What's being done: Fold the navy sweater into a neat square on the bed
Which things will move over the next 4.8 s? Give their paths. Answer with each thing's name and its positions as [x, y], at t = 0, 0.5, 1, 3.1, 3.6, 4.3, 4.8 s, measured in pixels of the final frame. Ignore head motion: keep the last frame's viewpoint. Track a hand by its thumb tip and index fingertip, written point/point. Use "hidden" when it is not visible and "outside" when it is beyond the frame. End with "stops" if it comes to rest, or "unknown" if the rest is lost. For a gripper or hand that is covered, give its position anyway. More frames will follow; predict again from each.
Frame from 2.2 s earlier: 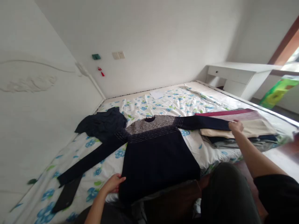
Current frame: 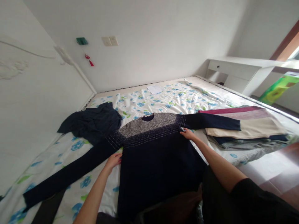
left hand: [123, 152]/[123, 152] [124, 144]/[125, 144] unknown

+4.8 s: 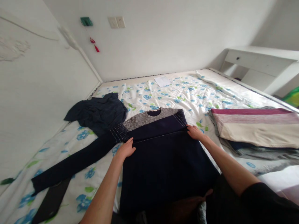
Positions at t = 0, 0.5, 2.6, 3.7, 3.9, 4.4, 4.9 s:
left hand: [133, 148]/[134, 143] [133, 150]/[134, 143] [131, 111]/[132, 104] [135, 147]/[136, 138] [135, 148]/[136, 139] [132, 146]/[131, 142] [132, 148]/[131, 144]
right hand: [188, 131]/[186, 131] [188, 132]/[187, 131] [182, 136]/[180, 131] [184, 124]/[184, 122] [184, 123]/[185, 120] [186, 122]/[185, 122] [183, 121]/[182, 120]

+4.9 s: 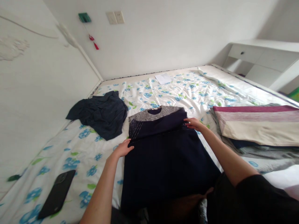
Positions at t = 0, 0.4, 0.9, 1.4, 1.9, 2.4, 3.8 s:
left hand: [133, 146]/[132, 141] [132, 135]/[132, 136] [134, 121]/[130, 120] [134, 130]/[133, 128] [132, 138]/[133, 137] [131, 140]/[130, 138] [126, 123]/[125, 122]
right hand: [184, 119]/[183, 118] [185, 125]/[184, 123] [185, 125]/[183, 122] [185, 123]/[184, 122] [186, 124]/[184, 123] [188, 126]/[183, 124] [187, 126]/[185, 124]

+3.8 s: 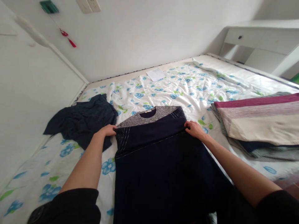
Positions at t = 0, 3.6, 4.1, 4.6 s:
navy sweater with grey yoke: [159, 159] [164, 169] [163, 164] [160, 162]
left hand: [116, 132]/[116, 131] [124, 189]/[116, 191] [124, 159]/[117, 163] [121, 149]/[120, 148]

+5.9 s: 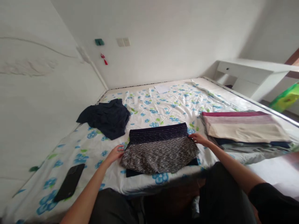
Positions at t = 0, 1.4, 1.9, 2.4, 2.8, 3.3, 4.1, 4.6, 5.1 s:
navy sweater with grey yoke: [159, 149] [163, 155] [163, 153] stops
left hand: [128, 153]/[126, 150] [137, 152]/[132, 154] [137, 147]/[133, 146] unknown

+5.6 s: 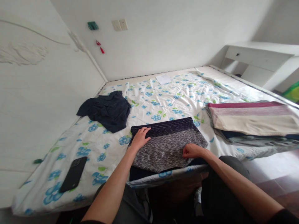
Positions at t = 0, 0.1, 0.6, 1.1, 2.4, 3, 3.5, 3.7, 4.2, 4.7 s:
left hand: [149, 138]/[150, 131] [148, 137]/[146, 128] [149, 137]/[143, 127] [149, 137]/[143, 127] [153, 134]/[148, 125] [150, 133]/[144, 127] [145, 133]/[139, 127] [147, 133]/[148, 126] [146, 133]/[143, 129] [135, 129]/[133, 128]
right hand: [184, 156]/[186, 159] [182, 154]/[184, 156] [145, 133]/[145, 126] [173, 129]/[172, 123] [183, 119]/[183, 115] [167, 130]/[166, 124] [187, 121]/[188, 118] [187, 121]/[189, 117] [189, 120]/[191, 119] [161, 123]/[164, 121]

